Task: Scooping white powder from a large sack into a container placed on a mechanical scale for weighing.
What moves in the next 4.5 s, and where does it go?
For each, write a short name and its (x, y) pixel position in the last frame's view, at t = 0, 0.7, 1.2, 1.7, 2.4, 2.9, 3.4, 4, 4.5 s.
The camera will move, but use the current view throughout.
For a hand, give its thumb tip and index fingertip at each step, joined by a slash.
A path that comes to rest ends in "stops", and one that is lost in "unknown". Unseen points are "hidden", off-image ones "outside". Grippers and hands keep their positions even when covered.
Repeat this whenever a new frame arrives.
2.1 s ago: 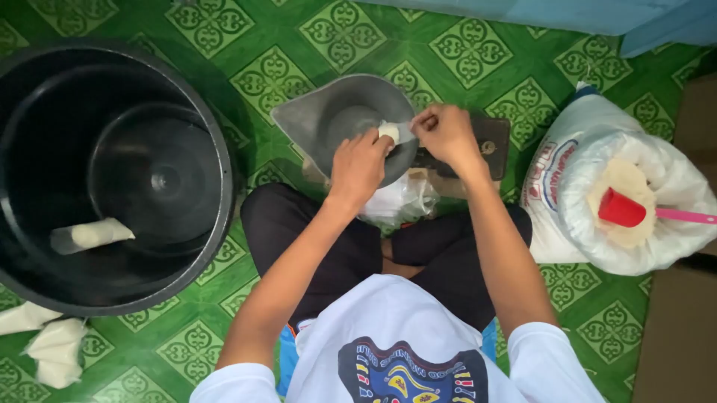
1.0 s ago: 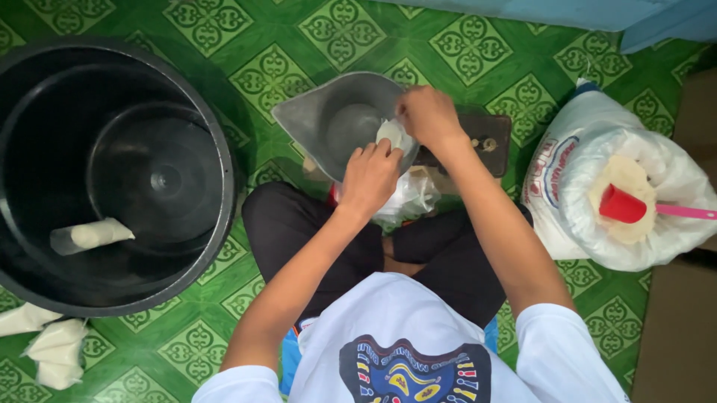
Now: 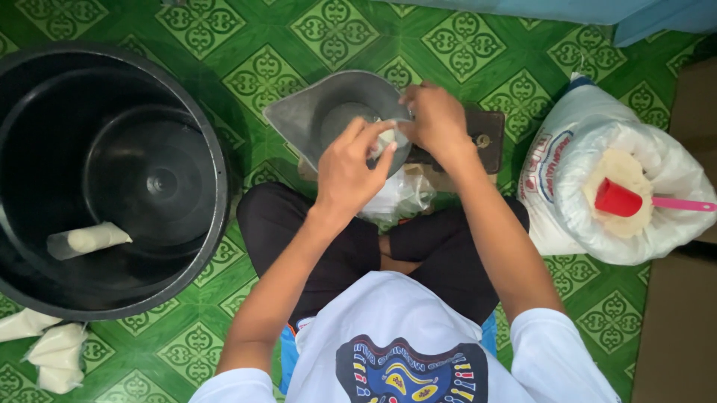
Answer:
red plastic cup: (617, 199) (617, 199) (617, 199) (617, 199) (617, 199) (631, 195) (620, 195) (662, 178) (635, 178)
left hand: (393, 147)/(393, 131) (535, 306)/(558, 299) (302, 138)/(320, 142) (443, 321)/(469, 314) (519, 280)/(495, 274) (524, 239)/(499, 203) (519, 227)/(497, 199) stops
right hand: (401, 126)/(404, 104) (397, 150)/(391, 144) (387, 127)/(376, 108) (380, 109)/(376, 109) (485, 153)/(487, 137) (630, 188)/(650, 187) (604, 195)/(639, 207) (640, 197)/(701, 174) (616, 191)/(661, 173)

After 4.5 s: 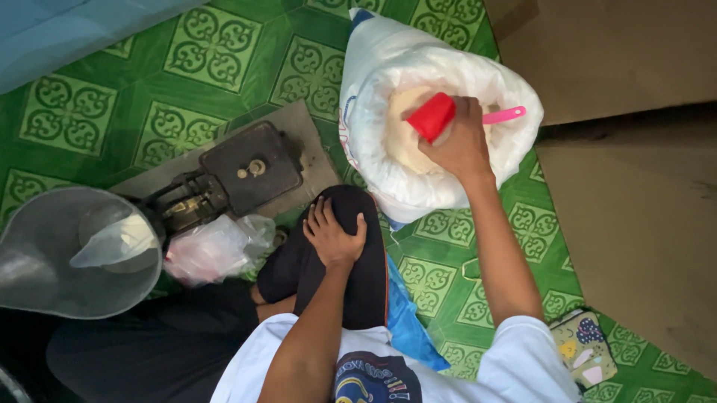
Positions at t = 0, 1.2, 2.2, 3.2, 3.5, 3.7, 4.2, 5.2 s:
red plastic cup: (431, 116) (453, 137) (281, 213) (83, 229) (67, 239) (69, 233) (48, 247) (32, 260)
left hand: (362, 217)/(329, 200) (359, 216)/(327, 200) (319, 264)/(314, 241) (112, 267)/(104, 253) (115, 270)/(114, 266) (123, 263)/(106, 249) (117, 269)/(113, 261) (120, 270)/(117, 262)
right hand: (420, 142)/(448, 102) (456, 150)/(477, 125) (285, 216)/(296, 199) (89, 256)/(69, 201) (80, 268)/(43, 211) (82, 262)/(51, 209) (73, 274)/(19, 231) (64, 286)/outside

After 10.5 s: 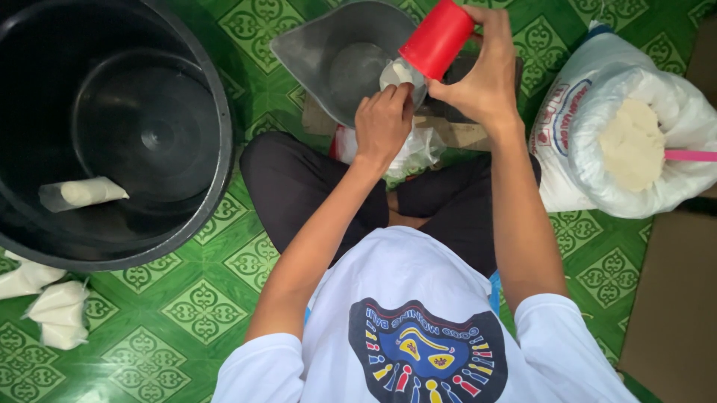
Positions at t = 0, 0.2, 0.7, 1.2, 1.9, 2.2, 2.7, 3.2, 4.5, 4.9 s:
red plastic cup: (437, 38) (441, 37) (443, 37) (434, 40) (438, 39) (453, 48) (511, 92) (624, 149) (639, 146) (635, 147)
left hand: (406, 96)/(409, 90) (405, 95)/(409, 90) (407, 96)/(410, 92) (407, 97)/(408, 89) (407, 97)/(409, 92) (404, 105)/(401, 87) (378, 213)/(372, 205) (378, 221)/(368, 203) (402, 218)/(389, 206) (437, 160)/(425, 152)
right hand: (427, 73)/(464, 12) (432, 71)/(467, 13) (431, 70)/(469, 11) (422, 72)/(459, 15) (429, 71)/(465, 17) (461, 65)/(484, 29) (553, 87)/(556, 76) (657, 147)/(670, 156) (636, 148)/(701, 143) (500, 116)/(520, 97)

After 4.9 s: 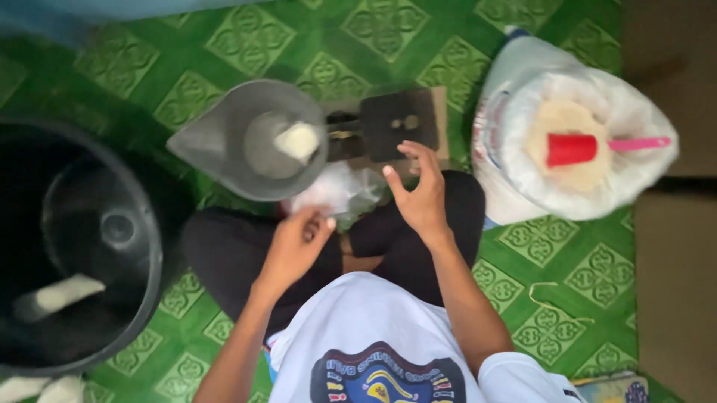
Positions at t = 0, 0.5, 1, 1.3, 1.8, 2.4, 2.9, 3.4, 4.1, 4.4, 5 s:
small clear plastic bag of white powder: (298, 141) (305, 135) (301, 138) (281, 145) (317, 129) (309, 132) (309, 134) (298, 140) stops
left hand: (334, 223)/(328, 215) (296, 137)/(278, 118) (277, 129)/(280, 115) (248, 133)/(245, 119) (300, 132)/(298, 110) (300, 131)/(272, 105) (303, 143)/(280, 105) (268, 129)/(250, 101) (269, 153)/(255, 127) (271, 169)/(253, 146) (468, 225)/(430, 197)
right hand: (388, 168)/(401, 147) (310, 136)/(319, 112) (306, 131)/(314, 124) (270, 131)/(275, 126) (323, 125)/(330, 119) (323, 126)/(310, 117) (315, 112)/(307, 116) (301, 126)/(312, 126) (300, 142)/(310, 140) (309, 137)/(308, 128) (513, 156)/(520, 143)

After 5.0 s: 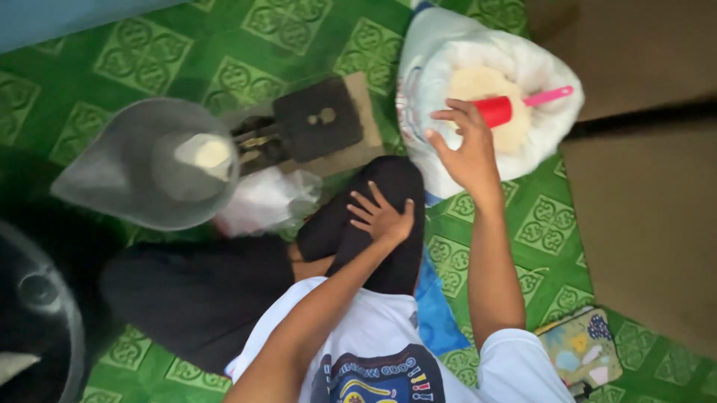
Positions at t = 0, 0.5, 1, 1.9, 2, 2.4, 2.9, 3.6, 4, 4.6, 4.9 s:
red plastic cup: (486, 113) (494, 110) (516, 85) (518, 97) (506, 102) (511, 106) (515, 111) (517, 96) (445, 97) (246, 118) (221, 116)
left hand: (412, 205)/(370, 186) (414, 195)/(377, 176) (416, 191)/(379, 175) (417, 190)/(379, 174) (417, 191)/(380, 173) (415, 191)/(379, 174) (415, 188)/(379, 174) (412, 193)/(377, 174) (416, 196)/(380, 176) (382, 260)/(375, 226) (337, 278)/(331, 251)
right hand: (428, 131)/(432, 117) (478, 125)/(511, 111) (502, 111)/(543, 69) (501, 117)/(540, 90) (491, 113)/(523, 96) (502, 117)/(526, 104) (533, 113)/(525, 109) (535, 98)/(524, 95) (468, 95)/(460, 87) (248, 129)/(261, 97) (229, 140)/(224, 89)

